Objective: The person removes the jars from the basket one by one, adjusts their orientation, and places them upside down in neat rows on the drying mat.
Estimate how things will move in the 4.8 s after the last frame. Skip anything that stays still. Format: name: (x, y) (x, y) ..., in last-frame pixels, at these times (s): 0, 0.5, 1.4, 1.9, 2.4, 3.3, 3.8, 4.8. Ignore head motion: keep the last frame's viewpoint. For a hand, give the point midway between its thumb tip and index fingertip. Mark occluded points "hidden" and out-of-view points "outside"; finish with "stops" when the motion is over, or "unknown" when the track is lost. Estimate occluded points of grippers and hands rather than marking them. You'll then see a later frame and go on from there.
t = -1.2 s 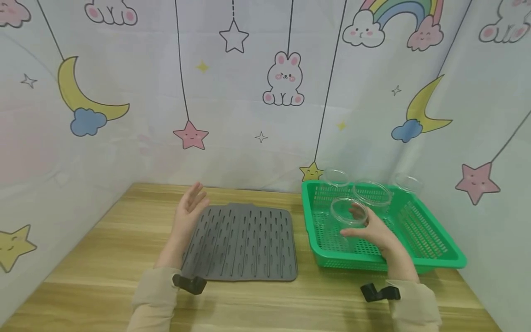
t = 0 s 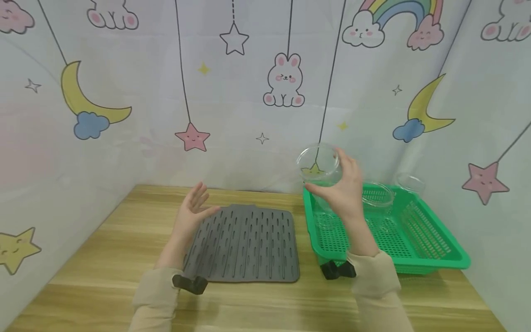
clear plastic jar: (322, 181) (287, 179) (257, 202) (252, 207) (250, 208) (244, 198) stops
left hand: (206, 194) (212, 196) (218, 198) (222, 201) (220, 202) (211, 195) stops
right hand: (314, 166) (266, 174) (233, 202) (229, 208) (227, 209) (272, 192) (262, 197) (261, 188)

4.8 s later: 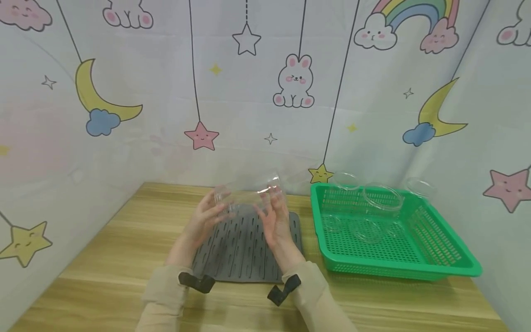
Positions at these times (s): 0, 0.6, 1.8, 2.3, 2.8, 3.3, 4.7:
clear plastic jar: (249, 196) (243, 192) (218, 198) (214, 204) (212, 204) (211, 205) (209, 207)
left hand: (222, 194) (192, 191) (180, 218) (184, 222) (185, 226) (185, 227) (185, 231)
right hand: (269, 188) (260, 182) (220, 187) (215, 191) (215, 191) (213, 190) (254, 172)

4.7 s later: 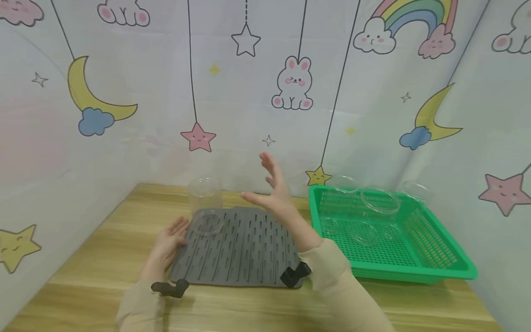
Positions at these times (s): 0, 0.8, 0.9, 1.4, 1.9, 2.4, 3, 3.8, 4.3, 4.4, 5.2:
tall narrow clear plastic jar: (405, 211) (405, 211) (405, 211) (405, 211) (405, 211) (407, 210) (413, 205) (420, 168) (373, 167) (360, 166) (289, 197)
right hand: (250, 171) (387, 161) (397, 161) (425, 185) (410, 195) (403, 198) (410, 187) (411, 155) (364, 153) (350, 156) (265, 198)

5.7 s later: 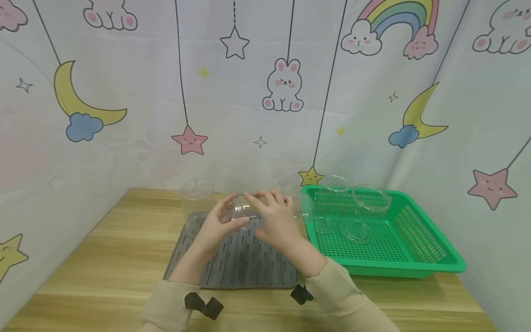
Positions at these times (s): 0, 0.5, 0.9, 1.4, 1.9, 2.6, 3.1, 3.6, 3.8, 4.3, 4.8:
tall narrow clear plastic jar: (271, 208) (270, 210) (260, 200) (252, 189) (260, 195) (263, 193) (259, 192) (249, 197) (247, 200) (242, 203) (238, 204)
left hand: (238, 205) (236, 207) (227, 201) (216, 193) (223, 196) (213, 192) (171, 195) (166, 216) (167, 222) (173, 228) (176, 232)
right hand: (249, 209) (245, 213) (261, 196) (291, 183) (282, 186) (283, 183) (272, 180) (253, 184) (248, 187) (242, 189) (238, 190)

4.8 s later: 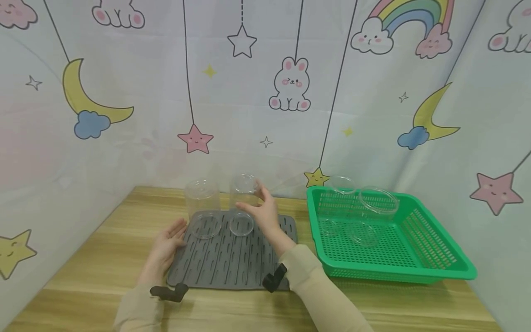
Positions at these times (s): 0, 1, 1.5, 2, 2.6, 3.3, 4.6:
right hand: (243, 190) (241, 187) (249, 180) (282, 169) (346, 174) (384, 198) (373, 209)

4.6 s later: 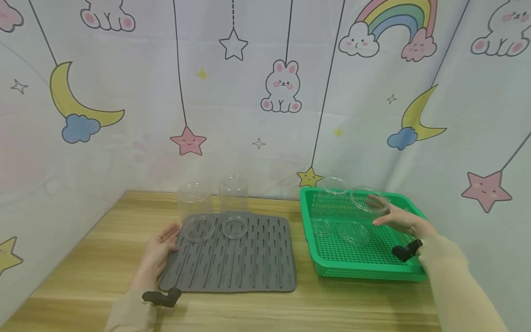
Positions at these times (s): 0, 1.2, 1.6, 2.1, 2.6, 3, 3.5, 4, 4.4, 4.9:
wide clear plastic jar: (363, 217) (385, 202) (392, 186) (387, 172) (351, 176) (309, 190) (280, 217) (274, 223) (271, 224) (264, 213)
right hand: (363, 208) (385, 189) (391, 173) (384, 158) (343, 169) (298, 191) (262, 218) (254, 225) (250, 227) (270, 207)

